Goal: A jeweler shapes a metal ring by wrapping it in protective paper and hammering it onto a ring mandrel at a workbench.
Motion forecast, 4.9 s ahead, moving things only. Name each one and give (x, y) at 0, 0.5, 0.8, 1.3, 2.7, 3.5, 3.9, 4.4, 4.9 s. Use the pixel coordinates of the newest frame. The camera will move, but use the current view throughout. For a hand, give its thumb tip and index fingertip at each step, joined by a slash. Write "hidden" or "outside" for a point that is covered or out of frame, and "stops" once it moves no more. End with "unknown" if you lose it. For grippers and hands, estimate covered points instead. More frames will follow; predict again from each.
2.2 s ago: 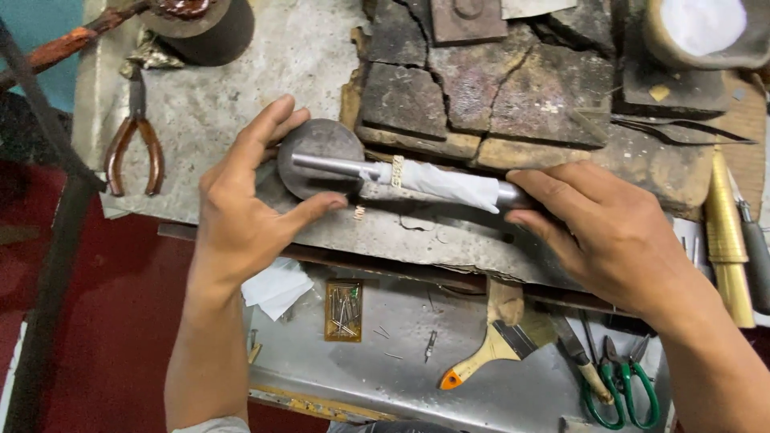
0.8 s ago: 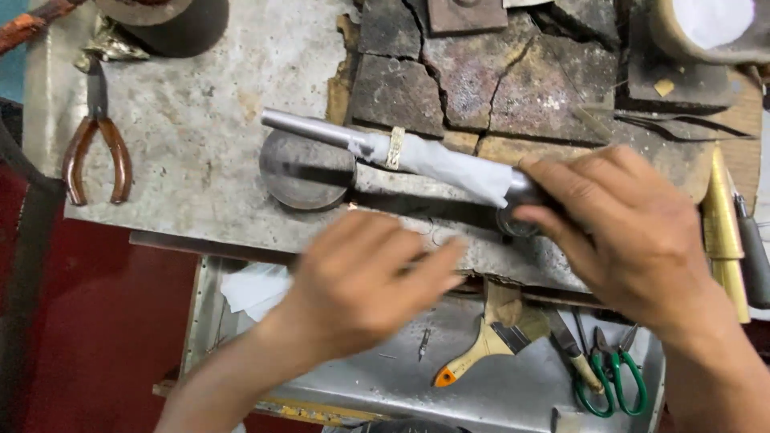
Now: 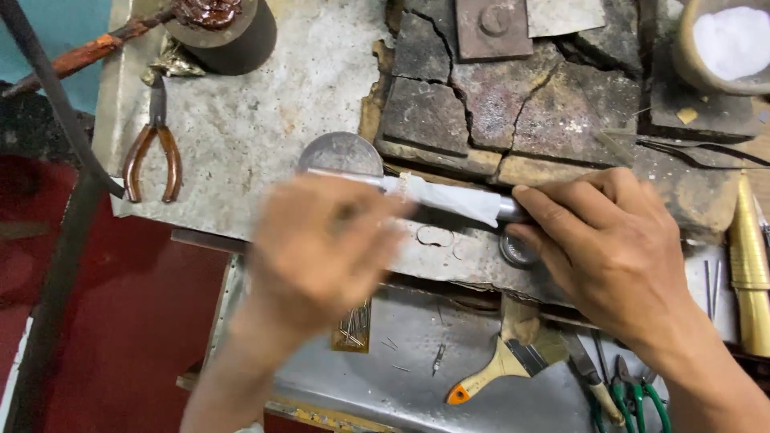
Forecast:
steel ring mandrel with paper wrap and ring: (481, 204) (480, 205) (468, 209) (466, 206) (479, 207) (476, 204) (481, 207) (501, 198) (504, 193)
small black dish with putty: hidden hidden (682, 250) (662, 257) (519, 138) (517, 133) (516, 101) stops
left hand: (401, 208)/(402, 192) (373, 195)/(381, 156) (365, 196)/(375, 172) (368, 196)/(381, 167) (375, 199)/(384, 164) (374, 193)/(383, 167) (375, 196)/(386, 168) (396, 181)/(398, 146) (408, 212)/(385, 169)
right hand: (512, 222)/(522, 192) (502, 221)/(510, 186) (507, 236)/(518, 189) (652, 275)/(679, 233) (536, 157)/(550, 143) (541, 93)/(559, 32) (515, 198)/(552, 88) (563, 214)/(585, 182) (559, 228)/(586, 192)

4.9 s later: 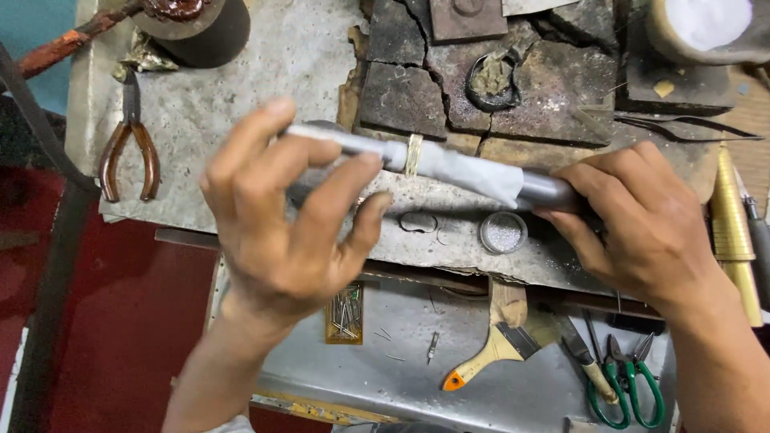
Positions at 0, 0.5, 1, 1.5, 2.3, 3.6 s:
steel ring mandrel with paper wrap and ring: (487, 177) (467, 175) (465, 188) (462, 184) (448, 187) (506, 190)
left hand: (384, 195)/(359, 153) (311, 163)/(276, 96) (324, 162)/(322, 142) (326, 158)/(321, 132) (325, 185)/(305, 139) (532, 384)/(555, 357)
right hand: (542, 209)/(567, 171) (535, 202)/(553, 165) (526, 207)/(526, 166) (535, 210)/(537, 172) (572, 234)/(585, 183) (626, 362)/(645, 376)

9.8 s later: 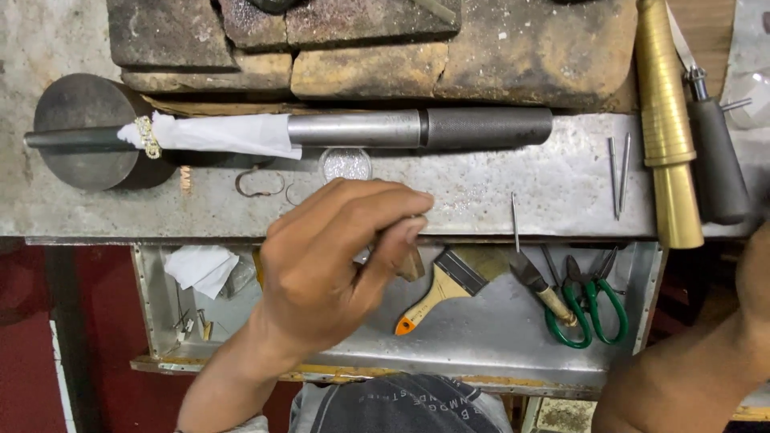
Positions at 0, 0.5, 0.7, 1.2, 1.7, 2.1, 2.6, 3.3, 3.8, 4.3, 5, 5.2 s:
thin steel needle tool: (515, 221) (515, 221) (515, 221) (528, 204) (502, 213) (489, 222) (491, 215) (470, 221) (485, 230) (479, 222) (504, 217) (504, 216)
thin dark pick tool: hidden hidden hidden (431, 193) (406, 199) (391, 204) (379, 207) (374, 206) (374, 203) (376, 200) stops
left hand: (414, 223)/(422, 200) (377, 234)/(379, 218) (397, 230)/(398, 214) (416, 222)/(414, 207) (391, 225)/(390, 209) (377, 226)/(377, 209) (368, 223)/(367, 207) (367, 219)/(365, 203) (364, 215)/(363, 201) (364, 214)/(363, 198) stops

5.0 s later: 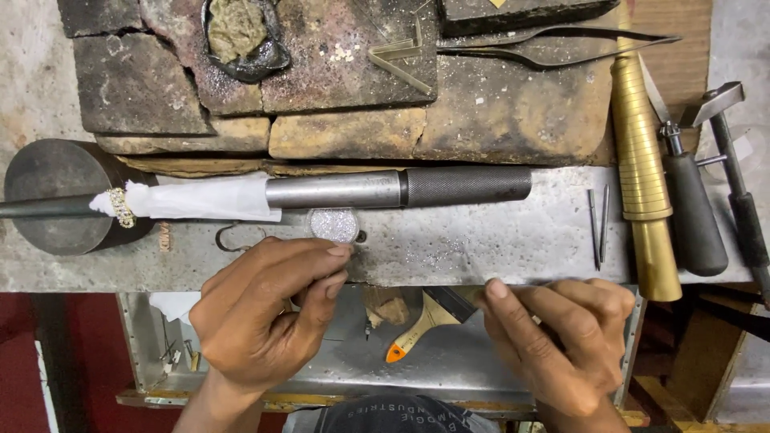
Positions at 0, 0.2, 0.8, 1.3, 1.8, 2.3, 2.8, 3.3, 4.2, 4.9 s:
thin steel needle tool: (475, 271) (475, 271) (485, 250) (512, 246) (494, 236) stops
thin dark pick tool: (349, 257) (349, 256) (346, 258) (309, 268) (265, 272) (227, 278) (235, 274) (256, 278) (272, 271) hidden
left hand: (334, 275)/(335, 254) (334, 273)/(334, 253) (332, 276)/(333, 255) (294, 285)/(297, 266) (262, 279)/(270, 255) (217, 283)/(235, 260) (228, 281)/(243, 256) (257, 281)/(265, 260) (269, 276)/(273, 259) (279, 290)/(287, 275)
right hand: (477, 282)/(488, 287) (476, 280)/(487, 283) (486, 267)/(500, 270) (524, 259)/(536, 254) (409, 276)/(426, 276) (372, 224)/(383, 256) (376, 258)/(394, 263) (402, 270)/(381, 256) (431, 271)/(410, 253) (433, 274)/(434, 259)

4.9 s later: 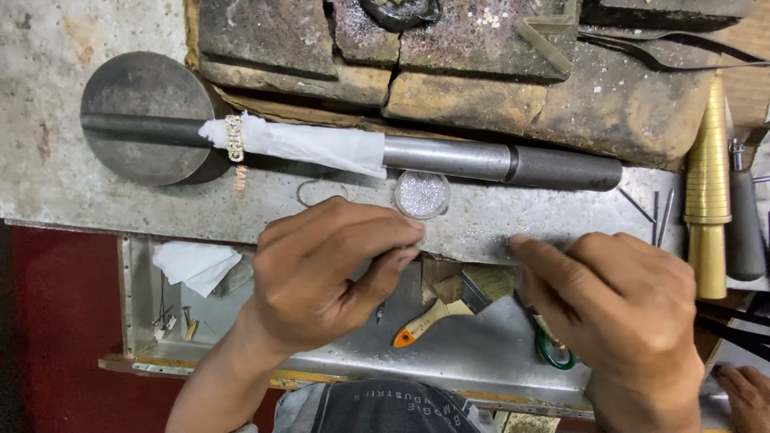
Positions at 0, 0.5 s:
left hand: (409, 246)/(415, 233) (461, 256)/(463, 245)
right hand: (518, 254)/(523, 240) (625, 247)/(630, 247)

